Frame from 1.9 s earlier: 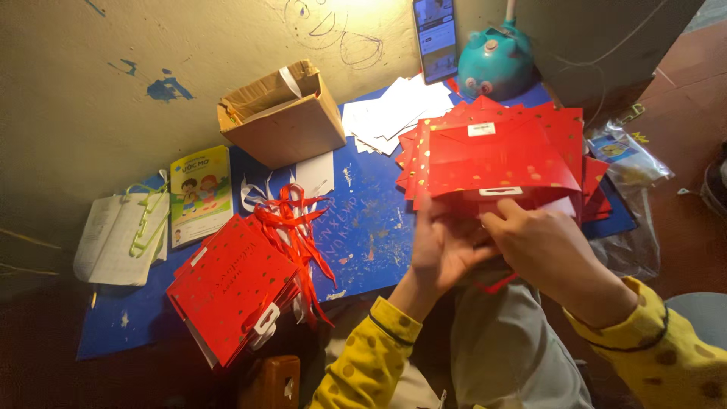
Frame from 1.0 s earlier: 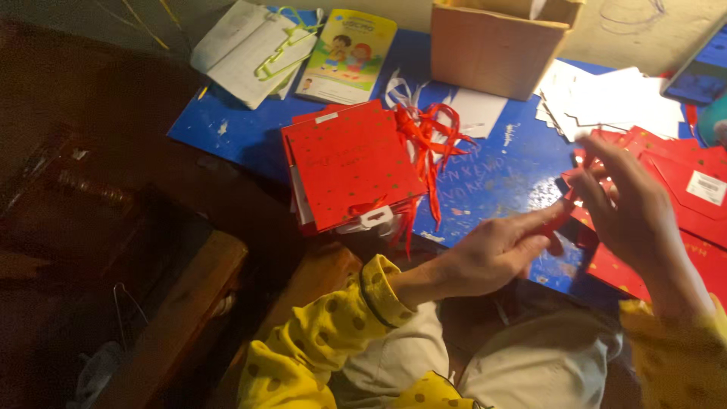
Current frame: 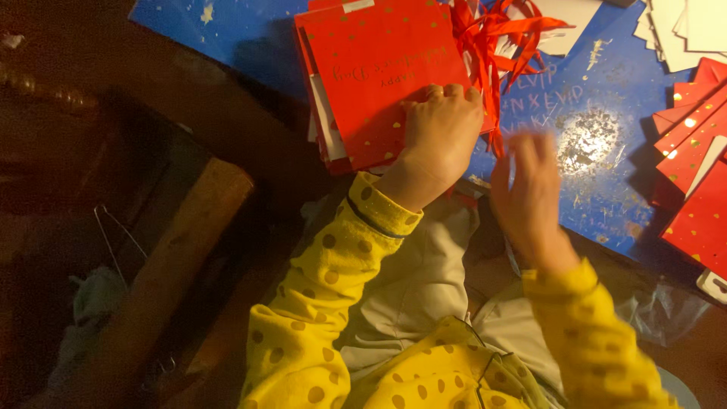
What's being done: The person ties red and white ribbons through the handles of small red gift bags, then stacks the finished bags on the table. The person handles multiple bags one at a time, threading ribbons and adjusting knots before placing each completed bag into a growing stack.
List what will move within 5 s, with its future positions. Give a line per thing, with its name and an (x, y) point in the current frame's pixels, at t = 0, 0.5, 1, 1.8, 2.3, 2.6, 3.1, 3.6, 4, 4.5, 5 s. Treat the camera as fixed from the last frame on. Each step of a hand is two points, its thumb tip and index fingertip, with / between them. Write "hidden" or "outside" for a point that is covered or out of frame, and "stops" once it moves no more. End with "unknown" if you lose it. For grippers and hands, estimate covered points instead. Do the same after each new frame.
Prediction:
red satin ribbon: (495, 139) (493, 136) (556, 107) (508, 95) hidden hidden hidden hidden hidden hidden hidden
red Valentine's Day gift bag: (386, 77) (386, 77) (386, 77) (408, 75) (452, 40) (662, 182) (602, 192) (573, 215) (582, 212) (582, 210) (574, 212)
red satin ribbon: (413, 150) (413, 150) hidden hidden hidden hidden (614, 222) (590, 234) (586, 232) (573, 243) (567, 248)
left hand: (463, 120)/(462, 100) (506, 197)/(511, 174) (471, 130)/(478, 98) (409, 162)/(415, 91) (424, 47)/(405, 63) (652, 183)/(688, 108) (593, 264)/(612, 211) (607, 234)/(585, 230) (603, 218)/(579, 223) (594, 227)/(578, 226) (584, 233)/(572, 234)
right hand: (498, 155)/(494, 137) (459, 235)/(452, 223) (577, 94)/(561, 68) (464, 149)/(473, 111) (538, 155)/(552, 113) outside/(694, 149) (628, 250)/(633, 210) (612, 258)/(624, 205) (626, 250)/(638, 215) (634, 242)/(646, 213) (607, 242)/(613, 214)

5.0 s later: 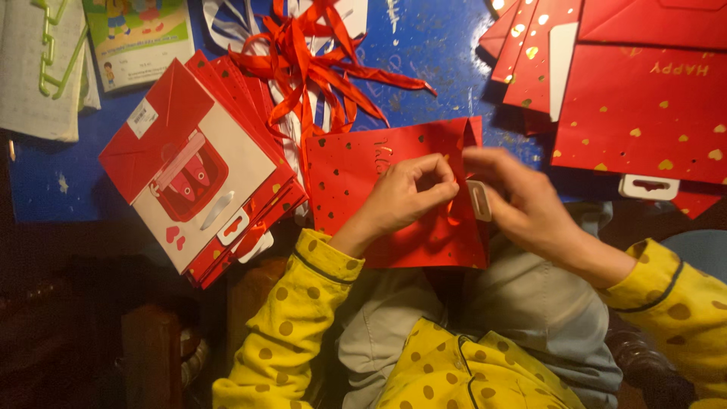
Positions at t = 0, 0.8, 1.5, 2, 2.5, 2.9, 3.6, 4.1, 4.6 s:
red Valentine's Day gift bag: (398, 195) (416, 196) (413, 194) stops
red satin ribbon: (450, 207) (456, 201) (447, 194) (442, 198) (446, 183) (439, 190) (428, 178) (416, 165) (401, 158)
left hand: (453, 187)/(445, 192) (451, 192)/(446, 194) (435, 182)/(430, 186) (449, 169)/(439, 173) (440, 166)/(437, 169) (455, 174)/(453, 166) (455, 174)/(453, 173) (457, 176)/(453, 167) (442, 162)/(444, 159)
right hand: (475, 186)/(469, 154) (473, 179)/(476, 178) (473, 176)/(468, 185) (479, 170)/(466, 175) (484, 163)/(471, 165) (478, 166)/(472, 172) stops

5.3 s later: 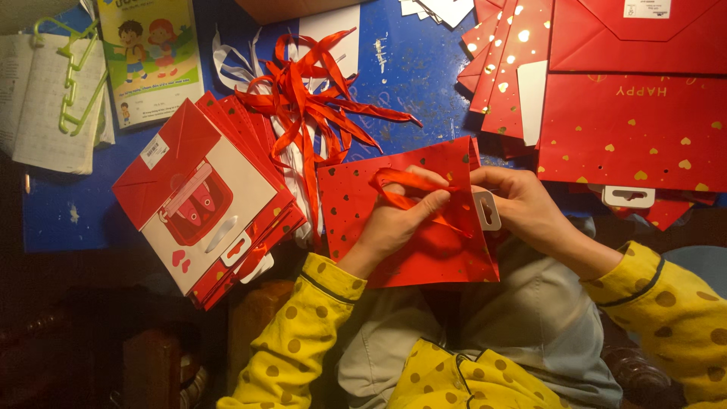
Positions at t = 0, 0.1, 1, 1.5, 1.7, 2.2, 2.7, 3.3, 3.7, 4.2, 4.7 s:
red Valentine's Day gift bag: (408, 214) (409, 214) (409, 214) (410, 214) (408, 214) (409, 214) (410, 214) (403, 210) (404, 210) (404, 197) (400, 194)
red satin ribbon: (393, 185) (392, 184) (393, 182) (394, 184) (392, 186) (392, 189) (391, 184) (391, 183) (432, 212) (423, 186) (397, 172)
left hand: (444, 193)/(443, 189) (446, 198)/(444, 183) (448, 193)/(445, 189) (450, 196)/(446, 194) (449, 199)/(446, 192) (447, 195)/(444, 193) (436, 184)/(440, 180) (467, 217)/(462, 192) (428, 184)/(420, 172) (445, 205)/(437, 198) (450, 212)/(431, 203)
right hand: (470, 193)/(457, 191) (470, 192)/(459, 194) (467, 193)/(461, 194) (471, 196)/(464, 193) (468, 196)/(463, 192) (471, 191)/(469, 188) (477, 180)/(470, 181) (477, 185)/(470, 167) (479, 183)/(470, 166) (506, 168)/(495, 145) (468, 220)/(453, 206)

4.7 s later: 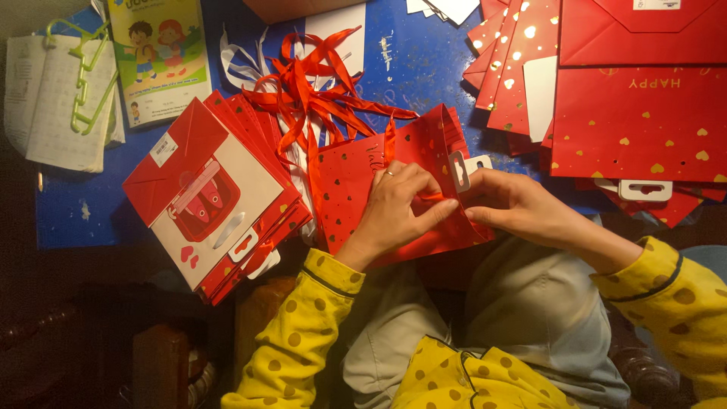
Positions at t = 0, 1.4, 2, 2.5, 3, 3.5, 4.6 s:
red satin ribbon: (398, 168) (397, 170) (415, 196) (430, 201) (450, 201) (455, 204) (480, 201)
right hand: (468, 215)/(453, 201) (465, 206)/(457, 197) (470, 207)/(458, 195) (476, 196)/(463, 179) (487, 168)/(483, 169) (471, 192)/(467, 191) (477, 205)/(461, 188)

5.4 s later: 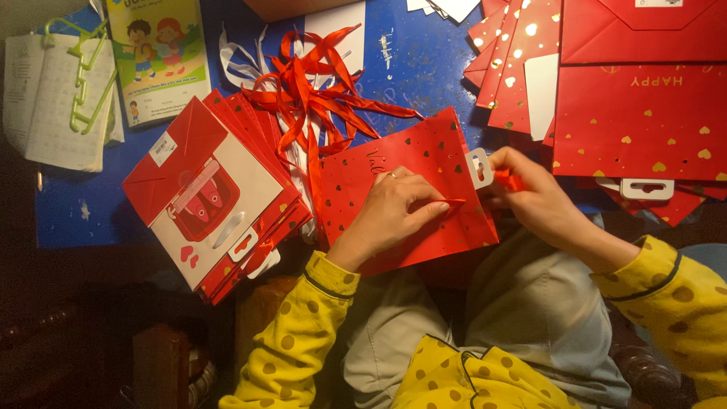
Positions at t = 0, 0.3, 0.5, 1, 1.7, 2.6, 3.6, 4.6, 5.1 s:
red satin ribbon: (500, 183) (496, 178) (491, 184) (487, 191) (483, 200) (486, 183) (490, 182) (493, 180) (496, 184)
left hand: (443, 209)/(440, 205) (443, 209)/(441, 204) (446, 214)/(439, 206) (444, 215)/(436, 207) (446, 220)/(434, 214) (451, 215)/(440, 205) (458, 203)/(451, 195) (458, 206)/(454, 199) (461, 206)/(457, 199)
right hand: (488, 191)/(479, 175) (482, 197)/(468, 170) (475, 214)/(460, 196) (472, 217)/(460, 205) (473, 204)/(465, 202) (475, 186)/(473, 184) (476, 196)/(471, 189) (480, 189)/(481, 186) (486, 188)/(494, 177)

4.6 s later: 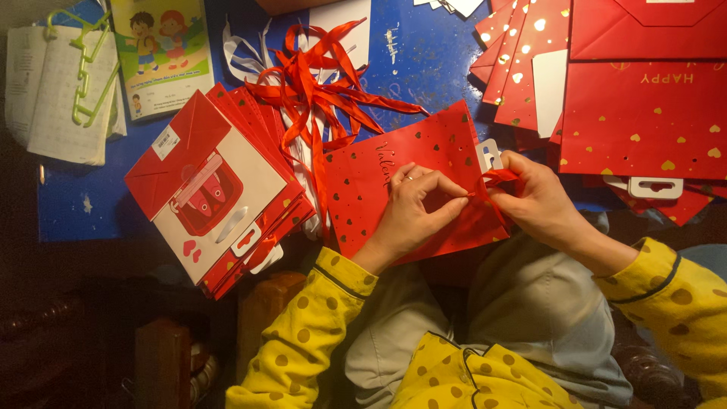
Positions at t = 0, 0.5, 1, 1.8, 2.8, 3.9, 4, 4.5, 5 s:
red Valentine's Day gift bag: (412, 186) (411, 185) (412, 187) (412, 189) (413, 185) (459, 193) (472, 191) (400, 182) (393, 185)
red satin ribbon: (499, 178) (502, 182) (515, 205) (380, 133) hidden hidden hidden hidden hidden
left hand: (463, 204)/(460, 197) (466, 204)/(462, 197) (469, 210)/(468, 186) (343, 116)/(358, 96) (453, 213)/(443, 143) (418, 204)/(392, 133) (435, 226)/(408, 165) (488, 214)/(476, 144) (457, 186)/(454, 155)
right hand: (485, 187)/(487, 184) (492, 186)/(500, 176) (509, 195)/(513, 180) (486, 219)/(461, 199) (504, 189)/(471, 146) (543, 179)/(501, 144) (520, 175)/(505, 151) (500, 172)/(480, 155) (496, 181)/(474, 163)

